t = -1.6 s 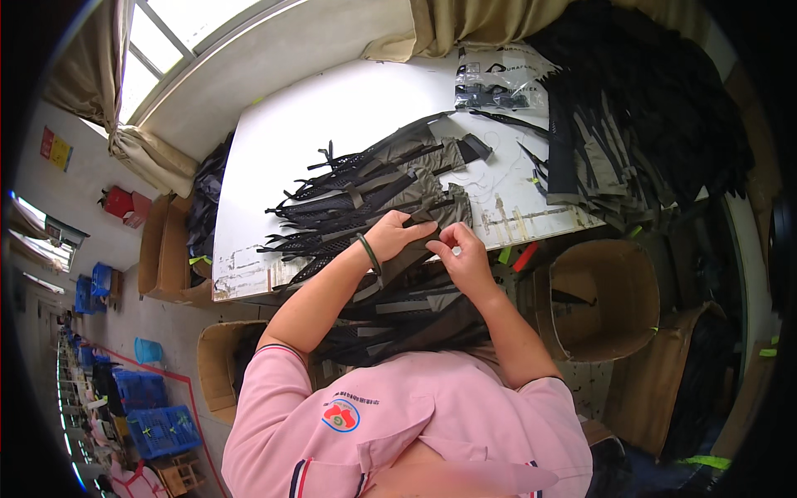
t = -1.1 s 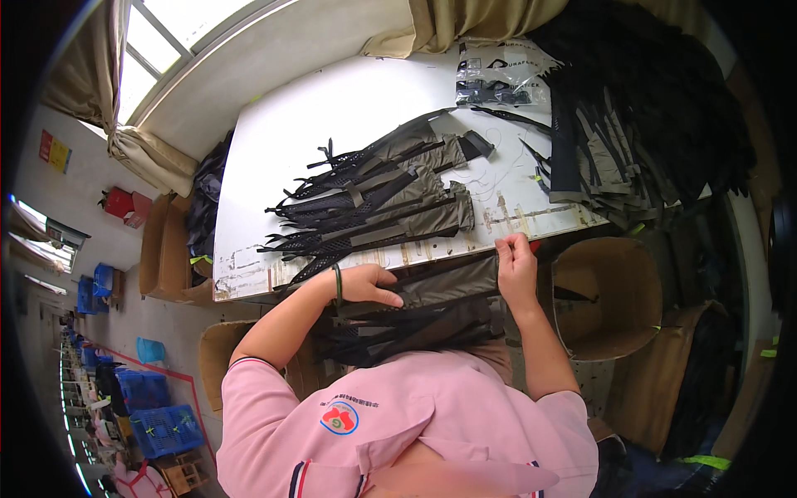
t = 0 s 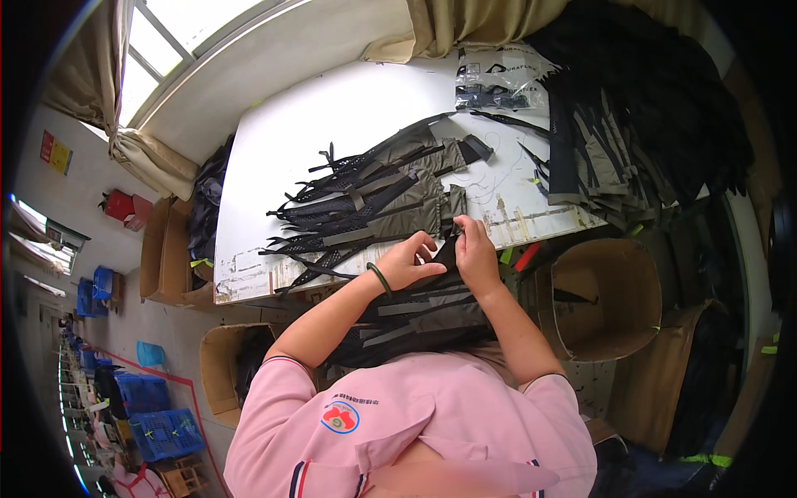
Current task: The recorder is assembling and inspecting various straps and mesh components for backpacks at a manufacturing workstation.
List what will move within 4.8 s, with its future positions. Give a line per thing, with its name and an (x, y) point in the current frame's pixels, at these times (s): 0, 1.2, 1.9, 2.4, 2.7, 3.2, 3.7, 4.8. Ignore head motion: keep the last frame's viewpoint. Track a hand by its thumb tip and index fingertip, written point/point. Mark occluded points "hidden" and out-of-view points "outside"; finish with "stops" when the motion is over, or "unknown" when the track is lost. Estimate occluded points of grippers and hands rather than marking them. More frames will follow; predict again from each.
bundle of black and olive mesh straps: (417, 321) (417, 321) (417, 321) (417, 321) (406, 324) (378, 342) (392, 112) (579, 139)
black and olive mesh strap: (436, 261) (425, 276) (425, 275) (438, 314) hidden hidden hidden hidden
left hand: (443, 272)/(433, 254) (432, 253)/(438, 247) (444, 263)/(442, 267) (409, 331)/(401, 327) (415, 324)/(408, 317) (411, 367)/(415, 356) (405, 247)/(394, 210) (417, 146)/(422, 143)
right hand: (464, 235)/(462, 219) (453, 278)/(445, 272) (463, 254)/(469, 241) (488, 290)/(496, 284) (427, 334)/(408, 282) (428, 362)/(399, 341) (473, 220)/(453, 157) (575, 144)/(567, 109)

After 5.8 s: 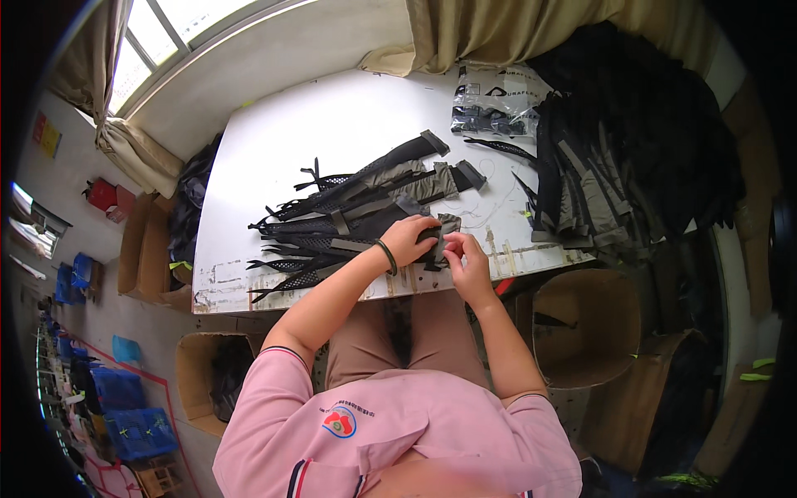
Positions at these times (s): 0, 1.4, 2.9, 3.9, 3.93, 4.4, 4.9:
black and olive mesh strap: (426, 244) (413, 270) (425, 349) (427, 358) stops
black and olive mesh strap: hidden hidden (398, 250) (399, 298) (399, 298) (403, 308) (399, 301)
left hand: (435, 239)/(434, 222) (416, 252)/(423, 244) (365, 367)/(360, 353) (430, 271)/(415, 267) (430, 273)/(416, 269) (430, 296)/(422, 291) (416, 274)/(420, 271)
right hand: (449, 253)/(450, 238) (431, 276)/(424, 264) (471, 315)/(482, 317) (433, 256)/(438, 256) (433, 257)/(438, 257) (438, 273)/(439, 280) (427, 297)/(422, 294)

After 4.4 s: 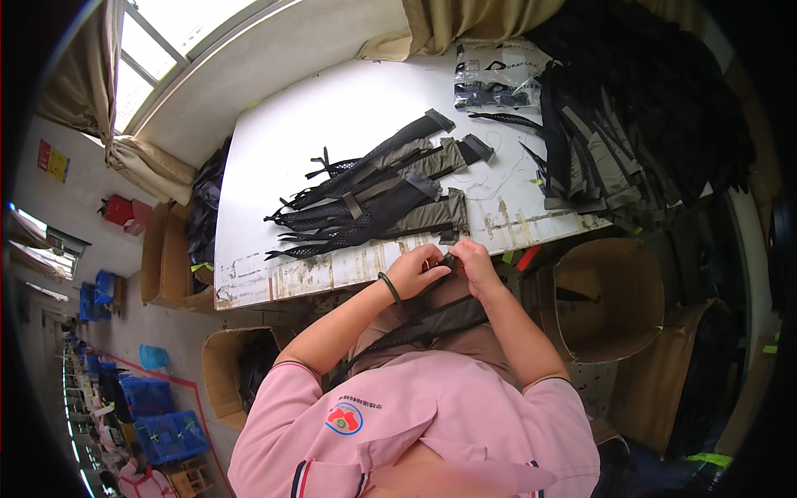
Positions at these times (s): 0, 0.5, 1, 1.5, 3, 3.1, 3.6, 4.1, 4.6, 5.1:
black and olive mesh strap: (421, 286) (415, 279) (405, 286) (409, 294) hidden hidden hidden hidden hidden hidden
black and olive mesh strap: (421, 218) (421, 218) (421, 218) (421, 218) (429, 276) (433, 274) (423, 284) (415, 277) (412, 280) (435, 309)
left hand: (446, 271)/(437, 267) (429, 249)/(433, 246) (430, 263)/(428, 269) (439, 293)/(442, 283) (445, 263)/(438, 257) (445, 268)/(438, 264) (439, 269)/(441, 263) (425, 247)/(432, 243) (439, 255)/(434, 269) (369, 327)/(364, 321)
right hand: (453, 248)/(454, 254) (442, 271)/(436, 269) (463, 251)/(469, 252) (447, 273)/(452, 276) (455, 244)/(459, 238) (467, 236)/(473, 233) (461, 255)/(455, 255) (446, 267)/(443, 267) (441, 268)/(448, 271) (485, 311)/(497, 315)

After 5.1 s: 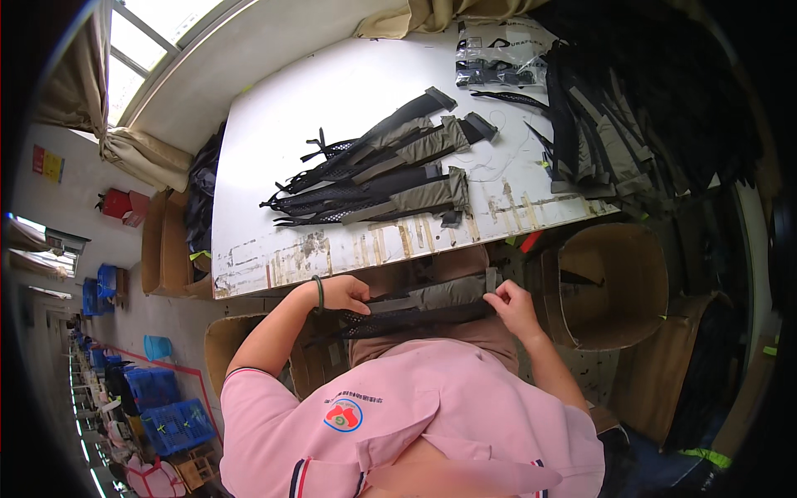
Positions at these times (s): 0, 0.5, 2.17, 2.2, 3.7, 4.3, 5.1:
black and olive mesh strap: (418, 198) (419, 198) (424, 280) (428, 278) (414, 273) (436, 310) (435, 309)
black and olive mesh strap: (395, 183) (395, 183) (395, 183) (395, 183) (395, 183) (395, 183) (441, 195)
left hand: (368, 314)/(363, 308) (409, 204)/(404, 188) (439, 267)/(431, 262) (437, 266)/(431, 261) (436, 293)/(431, 279) (397, 233)/(398, 214) (421, 199)/(428, 187)
right hand: (488, 297)/(500, 301) (489, 275)/(506, 268) (450, 249)/(447, 258) (450, 251)/(446, 259) (441, 249)/(444, 241) (486, 290)/(497, 285) (454, 183)/(465, 166)

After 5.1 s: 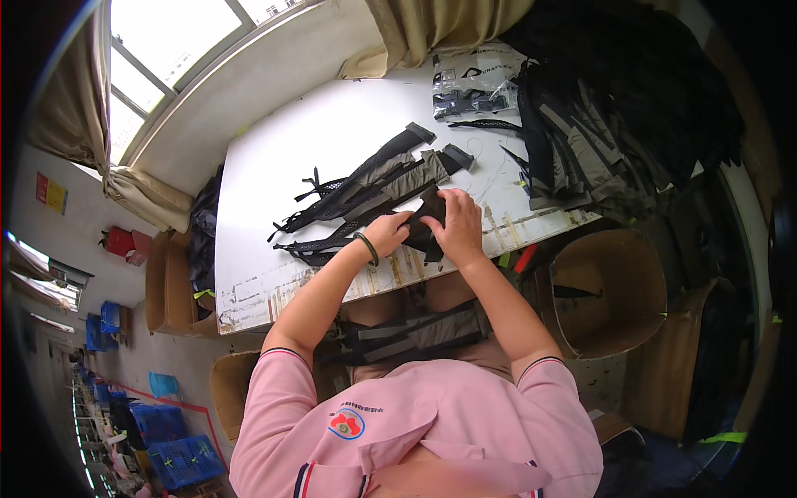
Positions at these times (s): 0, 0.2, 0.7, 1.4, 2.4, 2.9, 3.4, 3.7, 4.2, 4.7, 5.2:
black and olive mesh strap: (417, 220) (419, 227) (422, 240) (401, 262) (396, 270) (420, 283) (437, 328) (422, 329) stops
black and olive mesh strap: hidden hidden hidden hidden (349, 250) (349, 250) (389, 264) (413, 273) (417, 277) (419, 287) (411, 293)
left hand: (408, 228)/(415, 216) (408, 233)/(413, 215) (420, 237)/(413, 234) (410, 239)/(415, 230) (420, 254)/(419, 252) (412, 313)/(410, 303) (408, 293)/(417, 275) (430, 260)/(425, 255) (433, 265)/(422, 262) (433, 279)/(429, 273) (423, 269)/(430, 261)
right hand: (437, 210)/(445, 193) (440, 216)/(440, 205) (436, 211)/(445, 217) (433, 260)/(425, 257) (453, 234)/(456, 231) (440, 259)/(444, 256) (489, 316)/(498, 310) (442, 278)/(454, 260) (444, 249)/(442, 242) (447, 256)/(447, 265) (440, 272)/(441, 270)

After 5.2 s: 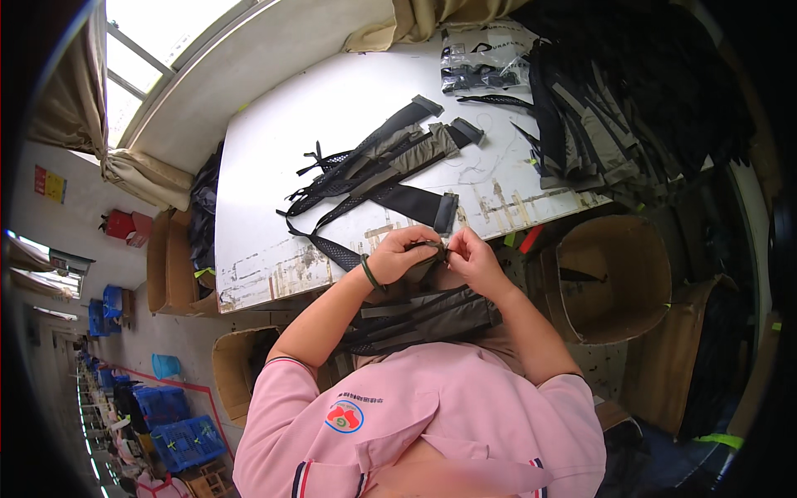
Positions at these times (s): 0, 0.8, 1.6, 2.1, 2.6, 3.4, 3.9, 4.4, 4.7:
black and olive mesh strap: (417, 271) (436, 254) (431, 299) (431, 299) (448, 286) hidden hidden hidden hidden
black and olive mesh strap: (412, 203) (412, 203) (412, 203) (412, 203) (412, 203) (405, 223) (404, 222) (395, 228) (395, 228)
black and olive mesh strap: (395, 123) (395, 123) (368, 127) (347, 95) (402, 150) (388, 152) (374, 116) (418, 256) (416, 256)
black and olive mesh strap: (421, 149) (421, 149) (414, 150) (378, 124) (413, 188) stops
left hand: (430, 247)/(437, 238) (389, 300)/(389, 292) (363, 201)/(357, 163) (297, 130)/(307, 96) (355, 219)/(380, 193) (375, 165)/(370, 143) (351, 127)/(346, 115) (378, 294)/(382, 261) (423, 248)/(427, 244)
right hand: (447, 250)/(447, 248) (494, 234)/(503, 244) (468, 253)/(479, 244) (417, 237)/(417, 208) (395, 313)/(383, 286) (401, 259)/(393, 227) (400, 234)/(400, 214) (433, 242)/(432, 227) (449, 244)/(463, 222)

